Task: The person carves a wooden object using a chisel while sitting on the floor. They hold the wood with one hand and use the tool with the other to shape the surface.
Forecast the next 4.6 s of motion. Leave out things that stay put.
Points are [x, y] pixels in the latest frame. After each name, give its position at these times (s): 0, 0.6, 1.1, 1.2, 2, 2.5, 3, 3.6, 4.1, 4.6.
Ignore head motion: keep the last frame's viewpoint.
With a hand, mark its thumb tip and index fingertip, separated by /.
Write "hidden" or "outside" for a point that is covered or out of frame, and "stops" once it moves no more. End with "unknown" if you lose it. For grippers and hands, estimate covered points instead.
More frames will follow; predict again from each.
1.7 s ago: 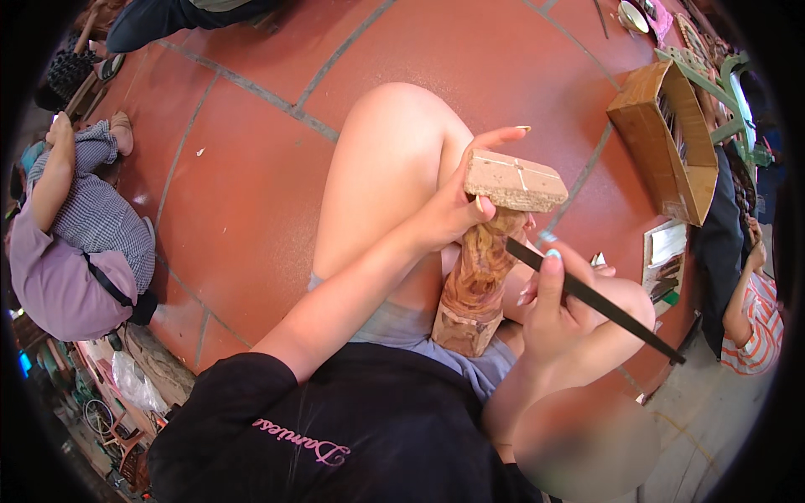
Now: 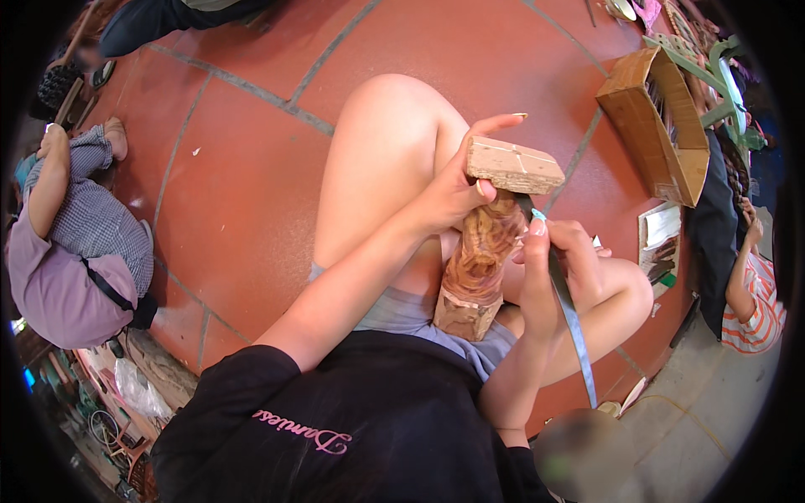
carved wooden statue: [487, 241] [492, 242] [502, 255] [513, 267] [550, 291] [575, 260] [583, 331] [563, 368] [571, 370] [554, 430]
long flat metal chisel: [565, 299] [574, 304] [587, 319] [606, 335] [632, 394] [634, 371] [624, 418] [610, 425] [614, 390] [612, 408]
left hand: [490, 188]/[513, 121] [490, 176]/[512, 121] [494, 183]/[538, 181] [495, 197]/[544, 184] [477, 248]/[510, 172] [575, 211]/[555, 161] [598, 323]/[598, 271] [559, 380]/[570, 321] [516, 334]/[541, 270] [508, 443]/[533, 379]
right hand: [533, 227]/[537, 237] [540, 249]/[542, 260] [561, 266]/[563, 274] [587, 283]/[585, 290] [641, 365]/[644, 360] [642, 339]/[647, 338] [643, 398]/[644, 397] [629, 407]/[632, 401] [636, 370]/[634, 358] [609, 423]/[613, 412]

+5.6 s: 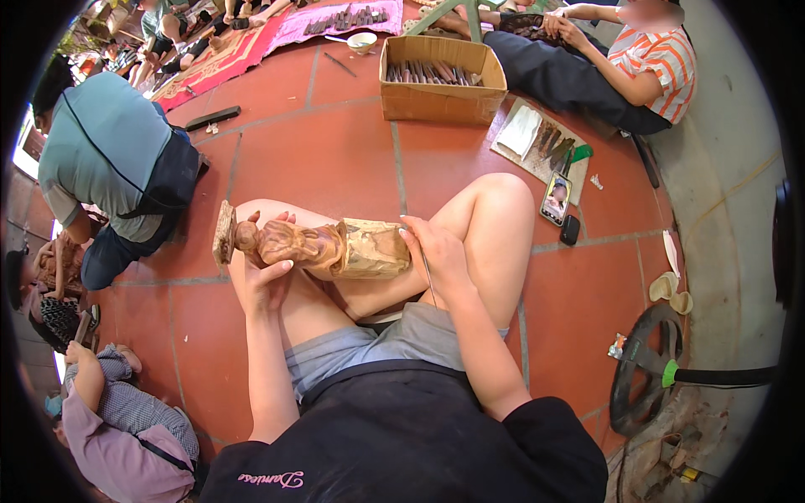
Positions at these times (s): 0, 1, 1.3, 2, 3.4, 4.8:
carved wooden statue: [317, 246] [300, 255] [315, 226] [348, 189] [232, 285] [220, 295]
long flat metal chisel: [425, 264] [531, 269] [553, 230] [576, 178] [239, 227] [252, 282]
left hand: [291, 265]/[261, 212] [277, 261]/[264, 225] [291, 229]/[279, 198] [325, 185]/[311, 165] [218, 297]/[208, 257] [192, 287]/[209, 268]
right hand: [408, 233]/[410, 222] [542, 224]/[544, 205] [555, 205]/[561, 196] [582, 155]/[587, 151] [210, 205]/[207, 213] [225, 287]/[222, 277]

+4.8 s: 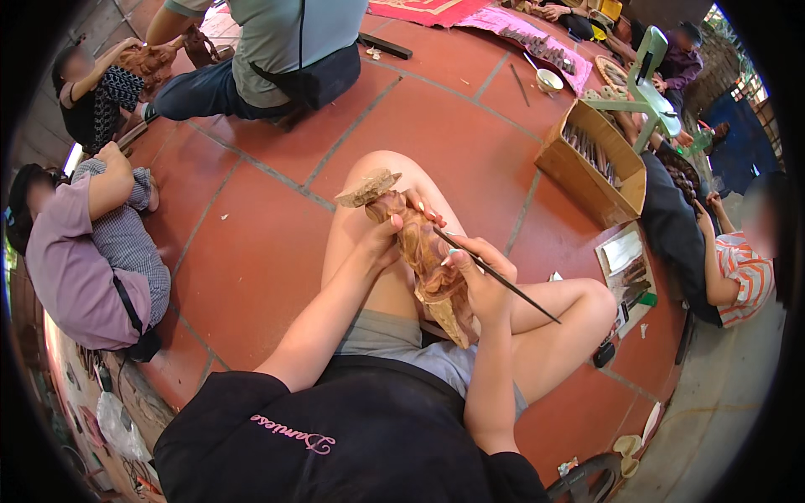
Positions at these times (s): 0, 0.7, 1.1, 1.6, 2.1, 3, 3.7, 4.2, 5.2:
carved wooden statue: [423, 251] [406, 235] [406, 242] [405, 235] [406, 227] [398, 226] [406, 225] [414, 237] [416, 247]
long flat metal chisel: [496, 274] [447, 293] [467, 273] [434, 304] [424, 269] [421, 270] [452, 265] [462, 293] [475, 289]
left hand: [395, 220]/[418, 212] [385, 208]/[406, 205] [382, 209]/[407, 203] [374, 205]/[407, 202] [387, 191]/[411, 187] [381, 187]/[399, 183] [405, 195]/[403, 177] [413, 208]/[412, 189] [414, 214]/[413, 195]
right hand: [450, 253]/[450, 240] [414, 260]/[417, 245] [427, 246]/[432, 234] [411, 260]/[412, 249] [416, 239]/[418, 226] [408, 230]/[406, 218] [428, 233]/[424, 220] [436, 251]/[433, 243] [437, 252]/[432, 247]

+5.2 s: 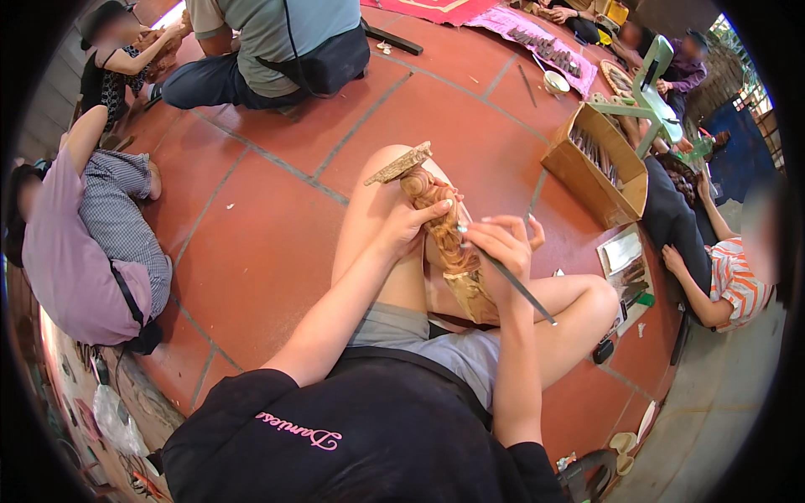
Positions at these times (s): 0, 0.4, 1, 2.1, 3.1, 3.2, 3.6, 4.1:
carved wooden statue: [449, 235] [447, 231] [450, 229] [474, 238] [486, 215] [482, 215] [479, 214] [464, 215]
long flat metal chisel: [508, 274] [499, 278] [496, 281] hidden [538, 266] [536, 266] [529, 255] [510, 263]
left hand: [449, 204]/[446, 185] [450, 196]/[445, 183] [450, 194]/[449, 183] [472, 218]/[460, 186] [474, 173]/[500, 173] [471, 171]/[499, 177] [473, 174]/[487, 175] [469, 175]/[477, 173]
right hand: [473, 239]/[469, 234] [471, 243]/[469, 234] [476, 247]/[474, 237] [520, 248]/[524, 232] [516, 240]/[525, 225] [512, 242]/[522, 229] [504, 227]/[512, 217] [490, 232]/[492, 225]

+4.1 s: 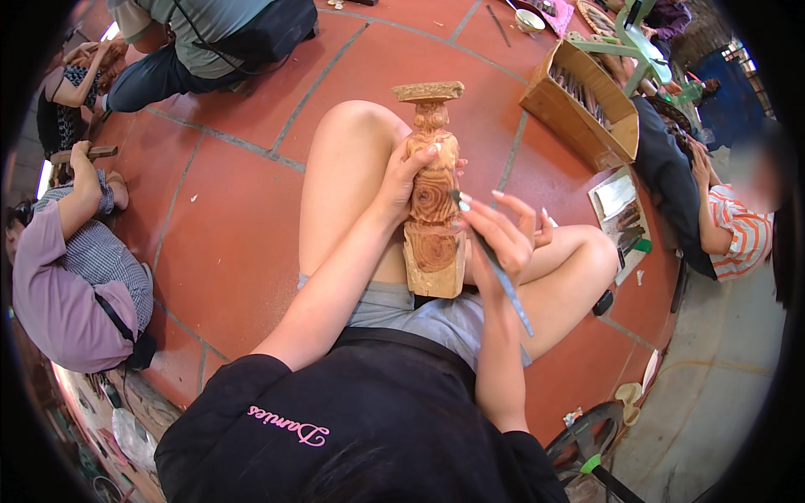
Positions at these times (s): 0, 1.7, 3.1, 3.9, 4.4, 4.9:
carved wooden statue: [433, 196] [459, 245] [449, 245] [485, 253] [481, 244] [514, 240]
long flat metal chisel: [494, 262] [510, 358] [496, 350] [536, 310] [640, 342] [647, 289]
left hand: [432, 145]/[445, 139] [463, 185]/[474, 173] [456, 182]/[459, 175] [497, 193]/[491, 182] [498, 192]/[491, 181] [529, 190]/[519, 180]
right hand: [467, 220]/[468, 211] [492, 315]/[497, 306] [478, 300]/[485, 286] [525, 269]/[535, 259] [640, 309]/[646, 299] [645, 317]/[654, 308]

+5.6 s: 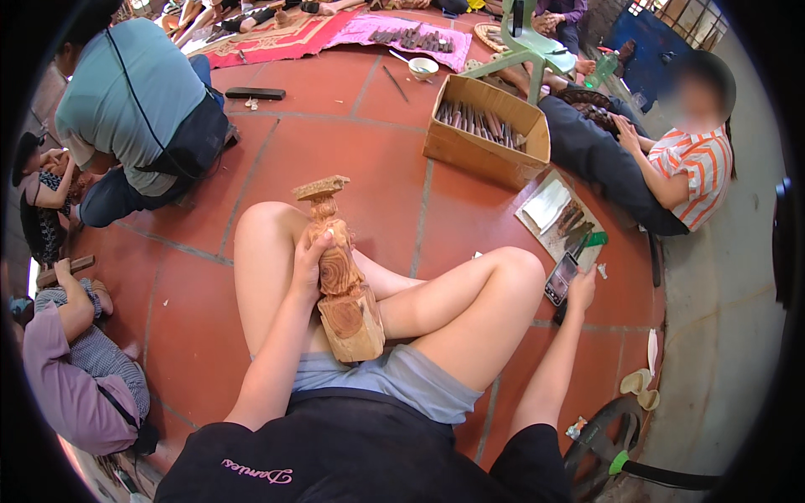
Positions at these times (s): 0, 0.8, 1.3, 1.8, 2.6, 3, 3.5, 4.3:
carved wooden statue: [340, 273] [304, 303] [276, 303] [264, 303] [267, 303] [277, 302] [288, 301] [280, 305]
long flat metal chisel: [577, 258] [422, 307] [317, 322] [264, 327] [258, 346] [283, 373] [309, 389] [317, 328]
left hand: [328, 233]/[335, 224] [278, 251]/[302, 252] [248, 255]/[270, 254] [243, 253]/[262, 257] [249, 257]/[264, 257] [259, 254]/[274, 252] [272, 256]/[286, 255] [286, 290]/[277, 253]
right hand: [583, 274]/[595, 264] [437, 314]/[404, 298] [303, 329]/[299, 320] [251, 319]/[247, 309] [258, 336]/[250, 336] [278, 360]/[274, 361] [293, 370]/[292, 369] [324, 329]/[315, 311]

